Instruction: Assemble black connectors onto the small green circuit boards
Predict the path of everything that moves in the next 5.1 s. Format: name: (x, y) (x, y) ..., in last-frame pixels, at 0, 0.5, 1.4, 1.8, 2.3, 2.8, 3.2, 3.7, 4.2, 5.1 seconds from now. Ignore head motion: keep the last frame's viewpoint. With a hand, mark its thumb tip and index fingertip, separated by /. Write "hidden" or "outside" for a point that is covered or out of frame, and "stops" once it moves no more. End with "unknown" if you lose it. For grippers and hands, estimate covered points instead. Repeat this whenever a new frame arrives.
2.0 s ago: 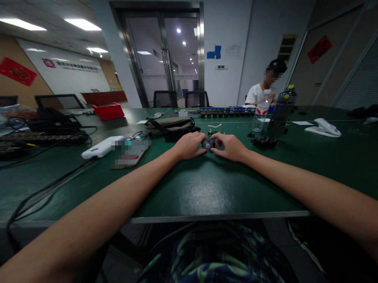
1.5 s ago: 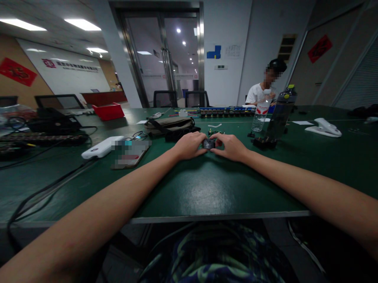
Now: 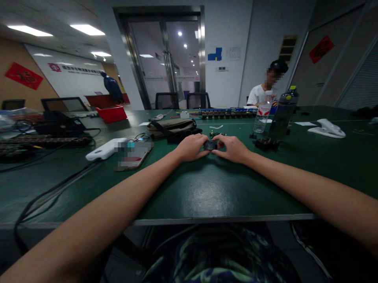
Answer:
left hand: (209, 151)/(207, 145) (210, 151)/(207, 145) (209, 151)/(207, 145) (209, 152)/(208, 143) (207, 154)/(205, 149) (206, 154)/(205, 148) (204, 153)/(205, 146) (202, 153)/(206, 146) (202, 152)/(205, 146) (210, 157)/(209, 149)
right hand: (213, 152)/(211, 143) (213, 152)/(211, 144) (214, 152)/(211, 143) (214, 150)/(213, 141) (215, 152)/(214, 144) (214, 152)/(213, 144) (214, 155)/(212, 147) (214, 157)/(212, 149) stops

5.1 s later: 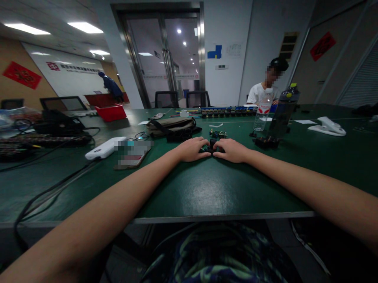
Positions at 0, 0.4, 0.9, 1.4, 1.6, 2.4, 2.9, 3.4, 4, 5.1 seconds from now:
black connector with metal contacts: (211, 150) (210, 150) (213, 150) (213, 148) (213, 146) (213, 145) (211, 146) (209, 149) (206, 144) (207, 145)
left hand: (210, 155)/(209, 148) (209, 155)/(208, 150) (211, 151)/(209, 148) (209, 153)/(209, 147) (207, 154)/(208, 147) (204, 151)/(204, 146) (205, 151)/(204, 145) (206, 152)/(204, 144) (206, 151)/(202, 145) (204, 151)/(205, 141)
right hand: (213, 155)/(212, 151) (212, 156)/(212, 152) (211, 157)/(213, 152) (212, 155)/(214, 150) (213, 154)/(213, 146) (214, 151)/(212, 143) (212, 156)/(208, 147) (212, 159)/(208, 151) (215, 152)/(215, 145) (217, 151)/(218, 146)

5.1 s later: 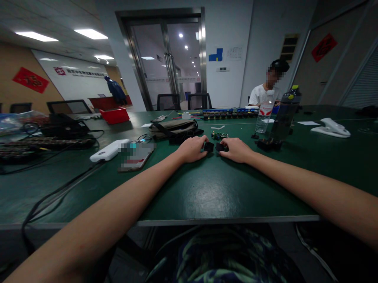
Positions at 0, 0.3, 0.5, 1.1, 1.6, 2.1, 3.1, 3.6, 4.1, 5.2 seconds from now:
right hand: (219, 153)/(220, 147) (219, 153)/(220, 148) (219, 153)/(220, 147) (219, 152)/(218, 146) (221, 151)/(216, 143) (221, 151)/(216, 143) (217, 156)/(214, 152) (219, 153)/(212, 151) (216, 158)/(213, 155) (221, 152)/(213, 146)

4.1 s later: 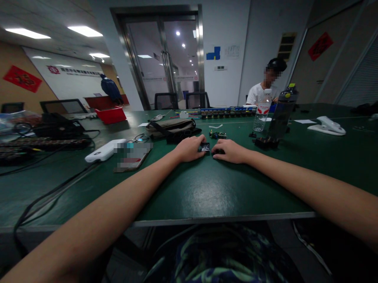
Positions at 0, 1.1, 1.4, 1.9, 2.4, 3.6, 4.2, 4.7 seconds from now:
left hand: (204, 153)/(204, 144) (204, 153)/(205, 144) (204, 153)/(205, 144) (205, 153)/(205, 144) (204, 154)/(206, 144) (204, 154)/(207, 145) (193, 155)/(198, 149) (194, 153)/(200, 148)
right hand: (214, 157)/(211, 154) (219, 151)/(211, 145) (218, 151)/(214, 147) (219, 148)/(215, 145) (220, 149)/(216, 150) (215, 157)/(208, 152) (214, 156)/(208, 148) (213, 158)/(208, 152)

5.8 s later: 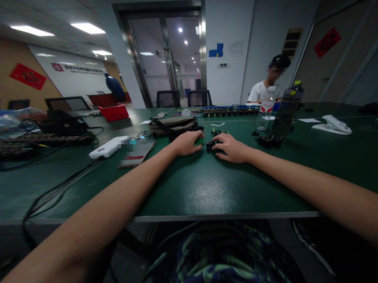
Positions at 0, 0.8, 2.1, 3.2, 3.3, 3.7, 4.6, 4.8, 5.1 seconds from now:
small green circuit board: (200, 141) (201, 141) (197, 133) (192, 133) stops
left hand: (201, 147)/(203, 139) (203, 146)/(206, 139) (198, 138)/(200, 130) (194, 138)/(194, 131) stops
right hand: (215, 155)/(211, 151) (216, 155)/(210, 150) (221, 149)/(215, 143) (221, 153)/(215, 149) stops

